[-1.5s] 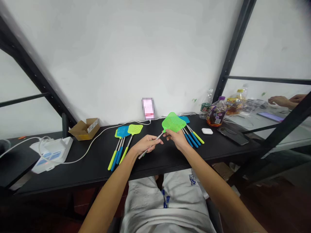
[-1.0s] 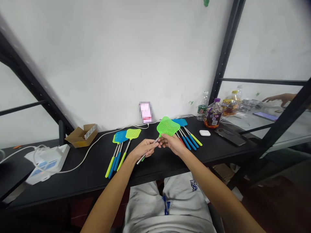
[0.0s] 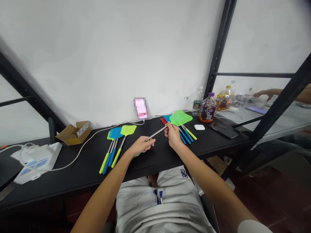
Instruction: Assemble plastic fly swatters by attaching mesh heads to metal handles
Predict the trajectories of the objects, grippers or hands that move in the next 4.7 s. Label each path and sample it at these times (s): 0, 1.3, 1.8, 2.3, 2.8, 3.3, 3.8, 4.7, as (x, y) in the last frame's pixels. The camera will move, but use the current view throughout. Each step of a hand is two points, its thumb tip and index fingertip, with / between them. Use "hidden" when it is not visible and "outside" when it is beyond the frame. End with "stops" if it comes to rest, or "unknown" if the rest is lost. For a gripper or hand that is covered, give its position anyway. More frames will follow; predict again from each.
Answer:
green fly swatter: (164, 128) (163, 130) (165, 129) (164, 130) (158, 132) (158, 133) (159, 133) (177, 124)
left hand: (155, 140)/(152, 146) (157, 142)/(154, 150) (158, 143)/(155, 150) (158, 144)/(155, 152) (156, 142)/(153, 149) (156, 142)/(153, 148) (156, 142)/(153, 148) (156, 141)/(155, 139)

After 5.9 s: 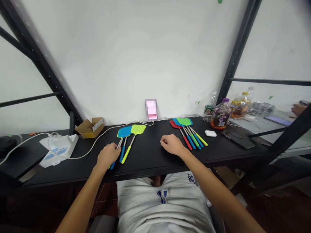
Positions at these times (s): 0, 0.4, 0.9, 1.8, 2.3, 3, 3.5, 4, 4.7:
lime mesh swatter head: (138, 129) (138, 129) (144, 126) (179, 125) (173, 125) (169, 121) (172, 124) (174, 121) (180, 118)
metal swatter rod: (132, 140) (132, 140) (136, 140) (161, 139) (158, 140) stops
lime handle grip: (126, 155) (126, 155) (130, 153) (150, 149) (147, 153) stops
left hand: (120, 147)/(117, 149) (132, 148)/(123, 148) (132, 151)/(127, 156) (161, 144)/(159, 144) (168, 135)/(165, 139) (165, 133)/(162, 137) stops
right hand: (163, 139)/(163, 142) (161, 143)/(163, 146) (160, 139)/(163, 145) (167, 127)/(166, 133) (167, 128)/(167, 135) (168, 127)/(168, 132) (165, 132)/(164, 133) (173, 130)/(170, 126) (179, 124)/(181, 121)

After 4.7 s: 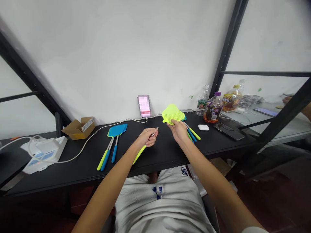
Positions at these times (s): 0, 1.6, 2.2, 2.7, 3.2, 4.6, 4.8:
lime mesh swatter head: (173, 114) (161, 133) stops
metal swatter rod: (152, 137) (171, 124) (170, 124) (175, 127) (182, 126) (175, 125) (175, 123)
lime handle grip: (139, 154) (157, 134) (155, 134) (160, 135) (147, 129) (153, 135) (152, 133)
left hand: (158, 130)/(156, 135) (162, 135)/(163, 137) (162, 135)/(161, 138) (163, 135)/(163, 140) (152, 129)/(152, 129) (158, 134)/(158, 132) (157, 131)/(159, 133)

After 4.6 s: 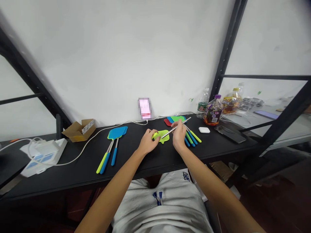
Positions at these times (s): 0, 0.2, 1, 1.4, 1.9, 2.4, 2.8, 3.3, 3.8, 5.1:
lime mesh swatter head: (162, 135) (162, 135) (162, 135) (162, 135) (162, 135) (159, 135) (158, 141) (157, 136) (179, 115) (180, 115)
metal swatter rod: (175, 127) (175, 125) (167, 127) (163, 128) (162, 126) (151, 126) (153, 129) (152, 127) (160, 126) (162, 128)
lime handle grip: (153, 137) (152, 136) (151, 138) (151, 137) (150, 138) (144, 140) (145, 141) (144, 141) (148, 138) (150, 139)
left hand: (159, 136)/(158, 134) (158, 133)/(159, 135) (158, 136)/(158, 139) (157, 135)/(157, 138) (155, 134)/(155, 136) (149, 133)/(149, 133) (152, 138)/(150, 138) (152, 133)/(148, 135) (157, 132)/(154, 140) (159, 134)/(155, 142)
right hand: (181, 119)/(173, 126) (181, 119)/(173, 125) (162, 124)/(160, 132) (170, 121)/(166, 126) (157, 130)/(157, 134) (155, 139)/(163, 136) (154, 145)/(162, 135) (157, 141)/(161, 137) (172, 119)/(170, 120) (172, 119)/(170, 119)

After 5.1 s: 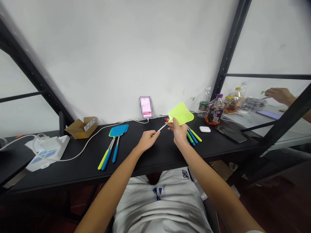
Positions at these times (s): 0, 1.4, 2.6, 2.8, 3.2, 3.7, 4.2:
lime mesh swatter head: (181, 114) (176, 111) (184, 109) (182, 109) (188, 102) (178, 117) (175, 118)
metal swatter rod: (163, 126) (162, 126) (168, 124) (167, 123) (174, 119) (182, 127) (181, 129)
lime handle grip: (151, 137) (152, 136) (156, 136) (156, 135) (164, 134) (187, 138) (186, 140)
left hand: (160, 132)/(155, 140) (161, 131)/(158, 139) (163, 134)/(162, 138) (162, 134)/(161, 137) (163, 133)/(163, 135) (153, 133)/(153, 135) (115, 142)/(107, 145)
right hand: (173, 118)/(171, 117) (158, 127)/(158, 130) (166, 120)/(165, 125) (162, 124)/(161, 128) (168, 120)/(168, 127) (180, 127)/(185, 129) (180, 123)/(182, 126)

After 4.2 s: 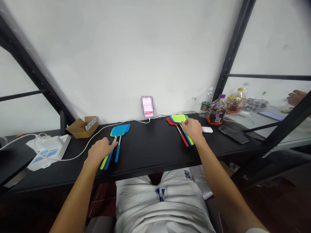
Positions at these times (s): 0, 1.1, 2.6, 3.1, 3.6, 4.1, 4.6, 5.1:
blue mesh swatter head: (118, 131) (138, 115) (154, 129) (158, 128) (160, 129) (159, 125) (172, 114) (164, 134)
metal handle with blue grip: (112, 151) (123, 146) (143, 164) (144, 164) (144, 164) (141, 162) (138, 164) (140, 161)
left hand: (117, 141)/(110, 144) (131, 138)/(129, 139) (152, 141)/(151, 148) (154, 142)/(152, 149) (155, 142)/(153, 149) (153, 140)/(152, 147) (153, 141)/(151, 148) (150, 138)/(150, 144)
right hand: (183, 123)/(185, 126) (161, 129)/(165, 135) (158, 133)/(163, 139) (156, 138)/(155, 140) (160, 131)/(161, 135) (163, 127)/(162, 128) (171, 119)/(171, 122) (166, 134)/(172, 132)

